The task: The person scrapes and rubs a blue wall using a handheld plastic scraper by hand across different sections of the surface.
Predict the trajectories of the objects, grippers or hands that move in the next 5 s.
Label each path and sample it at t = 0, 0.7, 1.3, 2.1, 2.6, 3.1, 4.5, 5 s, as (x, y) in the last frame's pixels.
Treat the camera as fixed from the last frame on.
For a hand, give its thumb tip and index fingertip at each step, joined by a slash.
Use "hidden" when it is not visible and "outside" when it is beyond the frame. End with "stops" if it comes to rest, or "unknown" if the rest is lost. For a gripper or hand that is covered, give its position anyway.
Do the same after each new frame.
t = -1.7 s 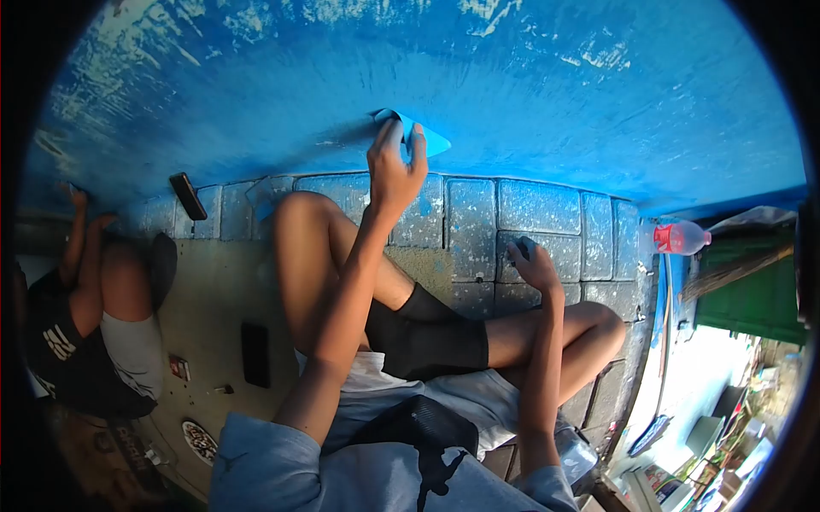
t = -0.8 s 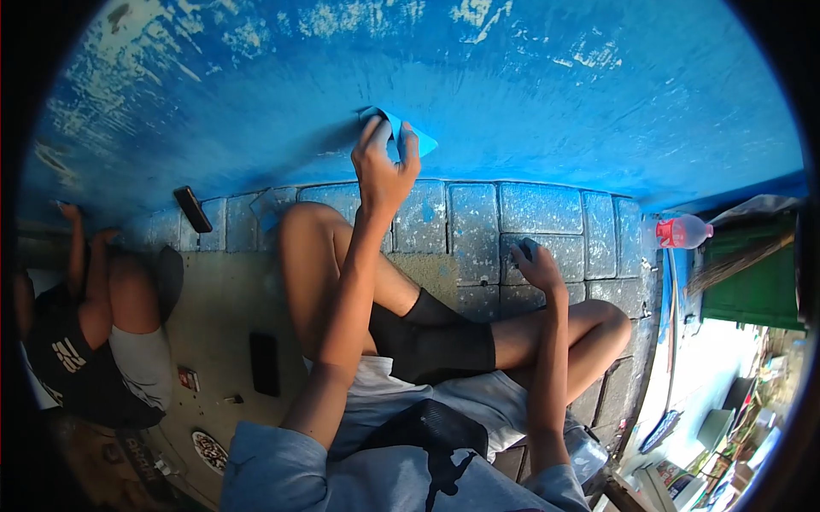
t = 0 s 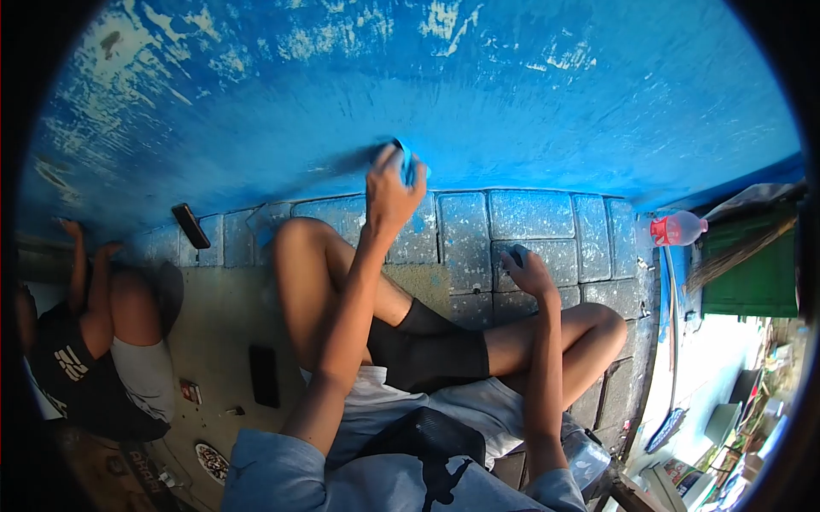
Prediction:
blue plastic scraper: (406, 160) (424, 169) (422, 162) (430, 179) (424, 163) (425, 162) (418, 168) (429, 164)
left hand: (418, 163)/(415, 168) (434, 170)/(427, 172) (428, 164)/(424, 169) (436, 176)/(434, 176) (432, 162)/(428, 165) (431, 161)/(428, 164) (425, 165)/(421, 170) (438, 167)/(435, 168)

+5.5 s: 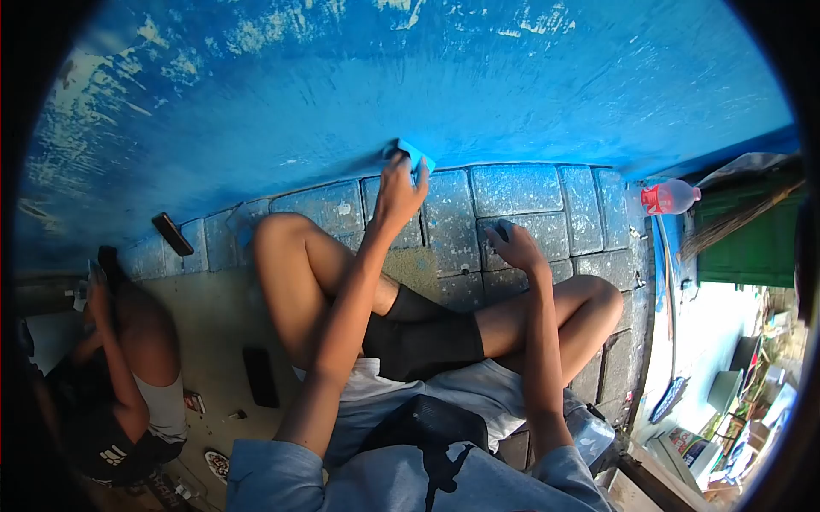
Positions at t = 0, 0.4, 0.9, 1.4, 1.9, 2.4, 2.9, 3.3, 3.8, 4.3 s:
blue plastic scraper: (414, 155) (412, 148) (420, 156) (423, 154) (421, 146) (421, 147) (414, 138) (420, 146) (410, 138) (402, 137)
left hand: (426, 159)/(421, 161) (423, 154)/(419, 155) (430, 161)/(425, 161) (433, 158)/(427, 158) (433, 152)/(427, 153) (432, 149)/(427, 152) (425, 141)/(421, 142) (430, 150)/(423, 151) (421, 142)/(416, 145) (412, 140)/(406, 149)

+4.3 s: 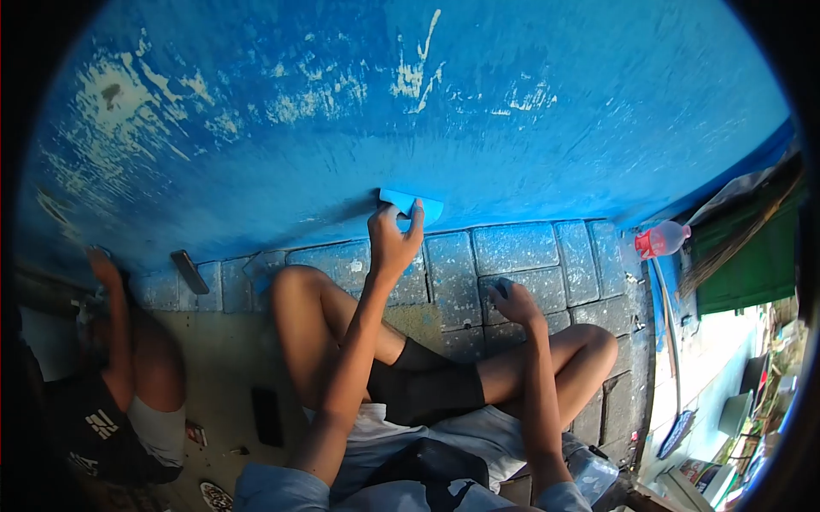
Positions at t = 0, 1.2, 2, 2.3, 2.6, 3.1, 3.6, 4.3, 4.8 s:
blue plastic scraper: (411, 204) (377, 216) (367, 227) (369, 214) (379, 217) (386, 212) (391, 211) (400, 218) (389, 211)
left hand: (419, 207)/(415, 214) (390, 218)/(383, 224) (378, 227)/(373, 229) (381, 216)/(375, 220) (392, 221)/(386, 225) (395, 212)/(390, 219) (403, 216)/(397, 220) (410, 217)/(405, 226) (391, 203)/(389, 224)

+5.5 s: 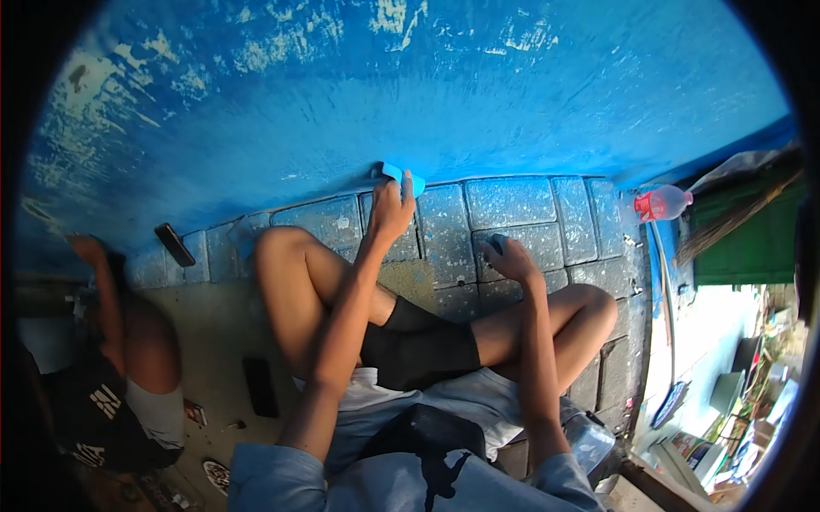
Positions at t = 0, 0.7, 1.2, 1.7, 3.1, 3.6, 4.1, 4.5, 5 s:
blue plastic scraper: (402, 178) (391, 162) (397, 173) (406, 177) (412, 168) (408, 160) (409, 159) (418, 161) (440, 159)
left hand: (409, 170)/(403, 186) (396, 159)/(394, 180) (402, 171)/(400, 180) (411, 171)/(406, 184) (404, 158)/(414, 178) (399, 149)/(408, 172) (411, 152)/(407, 183) (419, 156)/(416, 183) (443, 156)/(441, 181)

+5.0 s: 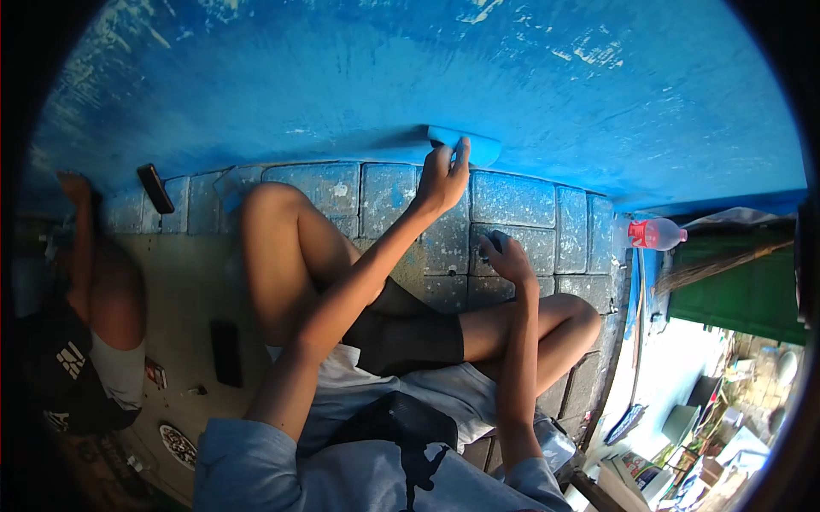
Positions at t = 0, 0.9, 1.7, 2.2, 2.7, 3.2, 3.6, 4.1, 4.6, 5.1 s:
left hand: (468, 142)/(458, 167) (471, 142)/(471, 163) (478, 145)/(465, 166) (479, 140)/(475, 165) (480, 145)/(474, 166) (477, 153)/(464, 178) (473, 148)/(461, 172) (471, 156)/(464, 173) (469, 163)/(464, 166) (467, 165)/(462, 169)

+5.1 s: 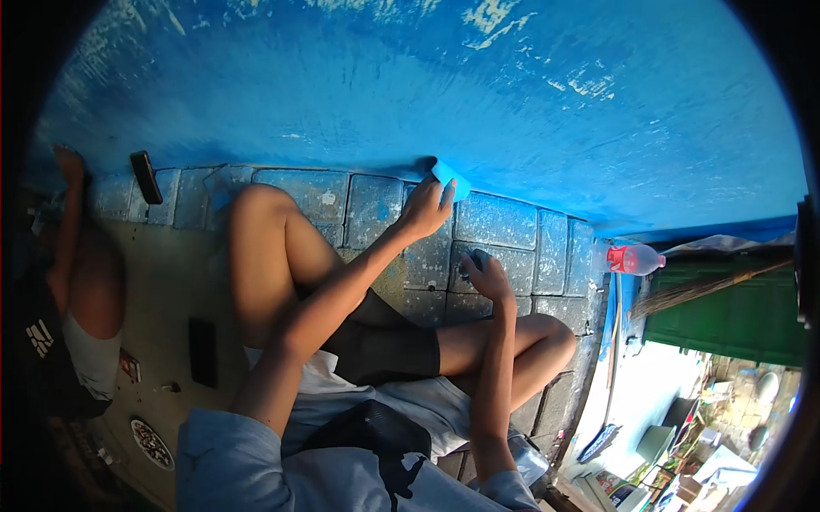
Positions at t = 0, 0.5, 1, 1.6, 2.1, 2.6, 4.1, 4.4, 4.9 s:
blue plastic scraper: (450, 178) (457, 164) (458, 160) (452, 176) (448, 179) (452, 174) (451, 161) (448, 172) (449, 169)
left hand: (454, 184)/(449, 187) (461, 176)/(457, 177) (462, 173)/(458, 174) (457, 181)/(455, 182) (452, 184)/(448, 185) (458, 182)/(453, 183) (455, 176)/(449, 178) (454, 186)/(442, 192) (454, 177)/(447, 179)

